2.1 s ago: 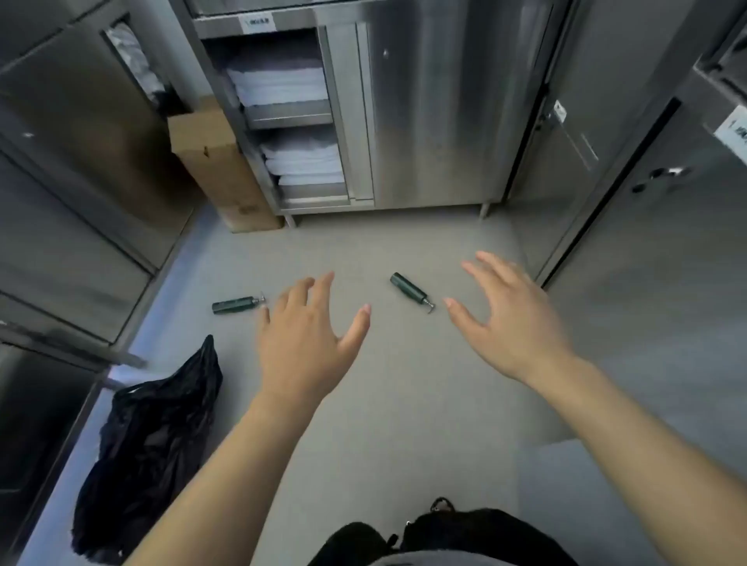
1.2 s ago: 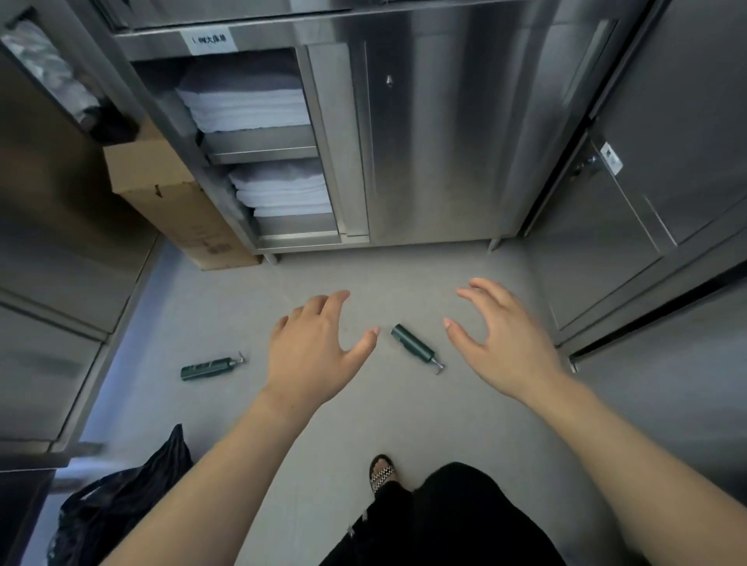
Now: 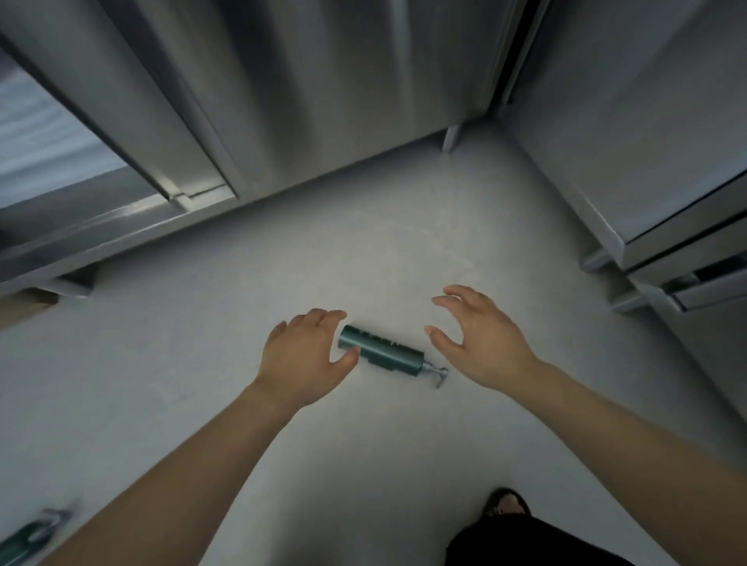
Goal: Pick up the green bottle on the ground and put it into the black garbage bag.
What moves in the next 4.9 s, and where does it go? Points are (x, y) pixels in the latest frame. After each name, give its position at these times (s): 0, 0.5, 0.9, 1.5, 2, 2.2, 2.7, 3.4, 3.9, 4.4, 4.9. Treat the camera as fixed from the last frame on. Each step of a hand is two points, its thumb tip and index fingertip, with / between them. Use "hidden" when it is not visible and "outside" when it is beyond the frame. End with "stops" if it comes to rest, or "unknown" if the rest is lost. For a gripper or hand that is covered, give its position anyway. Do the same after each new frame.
green pump bottle: (384, 351) (386, 350) (379, 350) (319, 370) (172, 380) (101, 433) outside outside outside outside outside
green pump bottle: (21, 544) (21, 544) (21, 544) (21, 544) (21, 544) (21, 544) (21, 544) (21, 544) (4, 558) (58, 506) (69, 500)
left hand: (357, 345)/(343, 311) (392, 361)/(386, 337) (397, 361)/(396, 335) (340, 365)/(322, 341) (190, 382)/(158, 352) (113, 422)/(75, 397) outside outside outside outside outside
right hand: (430, 327)/(435, 297) (433, 354)/(436, 335) (434, 358)/(436, 339) (397, 370)/(395, 349) (269, 387)/(259, 353) (181, 425)/(173, 388) (15, 520)/(16, 485) outside (4, 565)/outside (27, 488)/(7, 489) (39, 529)/(32, 513)

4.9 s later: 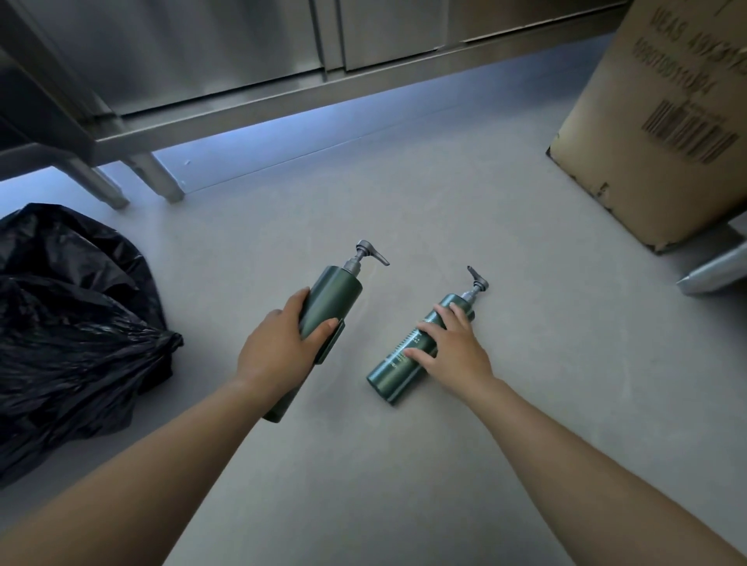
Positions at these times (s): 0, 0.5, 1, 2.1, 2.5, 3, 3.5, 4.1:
green pump bottle: (312, 336) (346, 344) (348, 335) hidden hidden hidden hidden hidden
green pump bottle: (421, 348) (443, 359) (457, 364) hidden hidden hidden hidden hidden
left hand: (330, 316)/(304, 284) (365, 318)/(339, 290) (367, 306)/(340, 281) unknown
right hand: (405, 346)/(416, 322) (420, 360)/(459, 315) (440, 364)/(458, 311) unknown

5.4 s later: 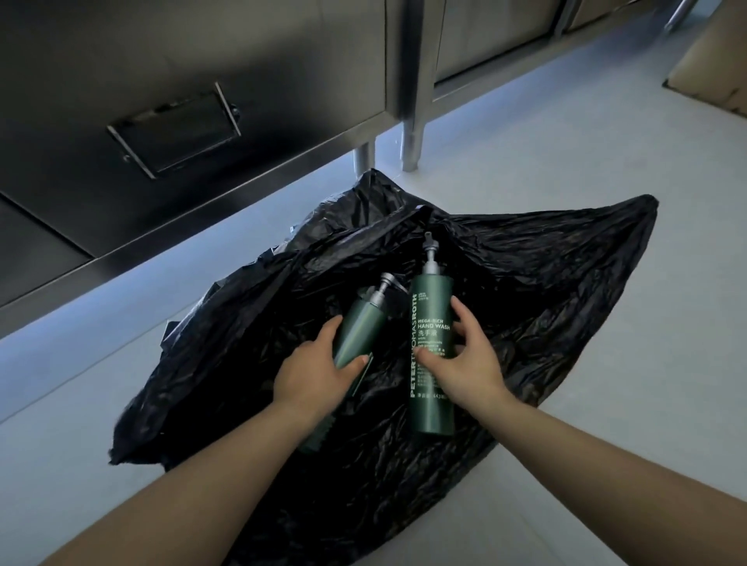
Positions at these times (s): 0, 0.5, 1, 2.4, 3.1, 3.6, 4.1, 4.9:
green pump bottle: (345, 362) (363, 344) (367, 355) (350, 368) stops
left hand: (366, 351)/(335, 307) (378, 346)/(345, 305) (379, 368)/(361, 322) outside outside outside outside outside
right hand: (414, 348)/(450, 294) (421, 349)/(456, 296) (413, 350)/(445, 299) outside outside/(69, 517) outside/(58, 518) outside/(79, 508) outside

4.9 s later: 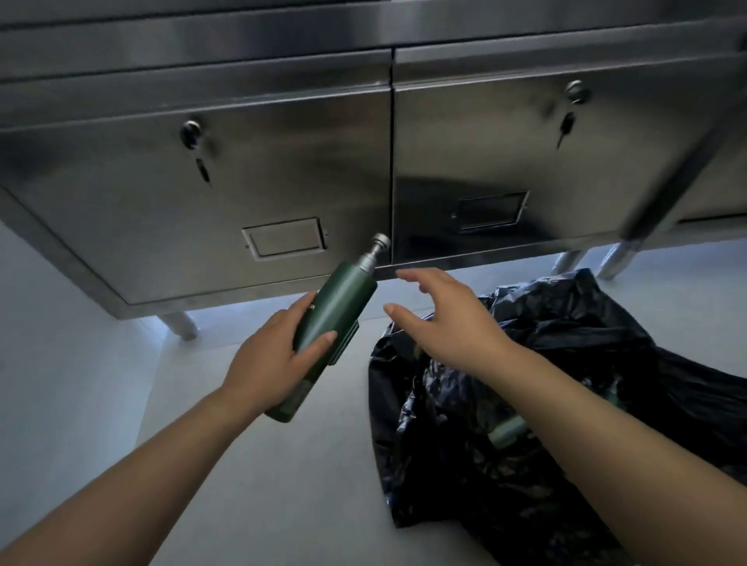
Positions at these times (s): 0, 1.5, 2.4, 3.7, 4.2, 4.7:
green pump bottle: (321, 340) (606, 397) (595, 421) (531, 442) stops
black garbage bag: (549, 414) (549, 414) (529, 411) (506, 410) (512, 416) (488, 411)
left hand: (332, 333)/(320, 288) (697, 393)/(641, 333) (707, 418)/(648, 363) (569, 397)/(556, 355) (550, 417)/(545, 380) (725, 389)/(719, 379)
right hand: (387, 302)/(396, 265) outside outside (697, 383)/(683, 362) (651, 383)/(635, 360) outside

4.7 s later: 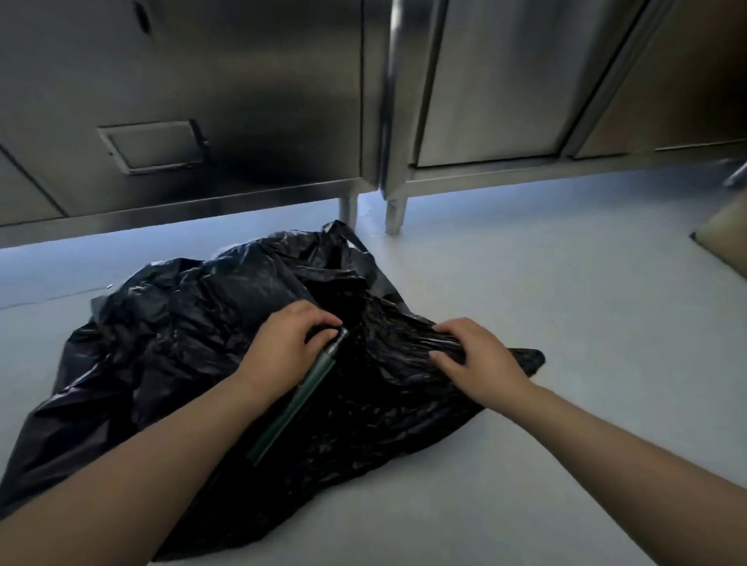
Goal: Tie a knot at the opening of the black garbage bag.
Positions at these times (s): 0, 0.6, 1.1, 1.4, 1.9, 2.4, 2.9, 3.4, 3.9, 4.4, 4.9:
black garbage bag: (268, 379) (264, 385) (223, 382) (206, 384) (213, 380) (219, 377) (173, 371) (176, 386) (169, 375) (178, 368) (185, 373)
left hand: (335, 331)/(340, 323) (314, 336)/(321, 323) (240, 282)/(242, 259) (228, 304)/(221, 264) (252, 291)/(245, 291) (232, 313)/(225, 276) (147, 234)/(138, 222) (166, 238)/(174, 225) (159, 253)/(168, 242) (123, 204)/(144, 232) (167, 263)/(179, 260)
right hand: (429, 352)/(431, 329) (444, 367)/(443, 340) (271, 277)/(261, 245) (256, 296)/(239, 258) (276, 296)/(285, 249) (260, 295)/(265, 278) (219, 176)/(230, 174) (222, 240)/(228, 218) (227, 240)/(210, 217) (261, 191)/(243, 196) (247, 236)/(226, 260)

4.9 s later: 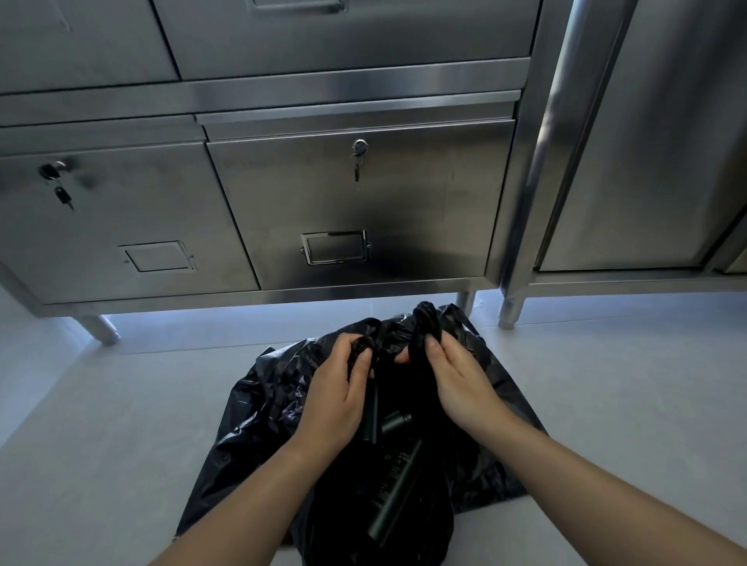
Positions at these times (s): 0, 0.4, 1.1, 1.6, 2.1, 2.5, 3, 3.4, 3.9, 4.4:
left hand: (370, 349)/(377, 347) (362, 298)/(395, 285) (400, 336)/(392, 325) (398, 346)/(389, 329) (386, 338)/(381, 328) (394, 334)/(386, 333) (391, 337)/(385, 331) (391, 346)/(382, 332) (364, 335)/(374, 329) (398, 341)/(395, 330)
right hand: (424, 333)/(404, 349) (428, 297)/(395, 307) (402, 330)/(391, 312) (389, 334)/(381, 322) (410, 314)/(401, 315) (406, 331)/(414, 301) (391, 352)/(386, 328) (392, 340)/(386, 332) (408, 314)/(409, 315) (402, 319)/(404, 313)

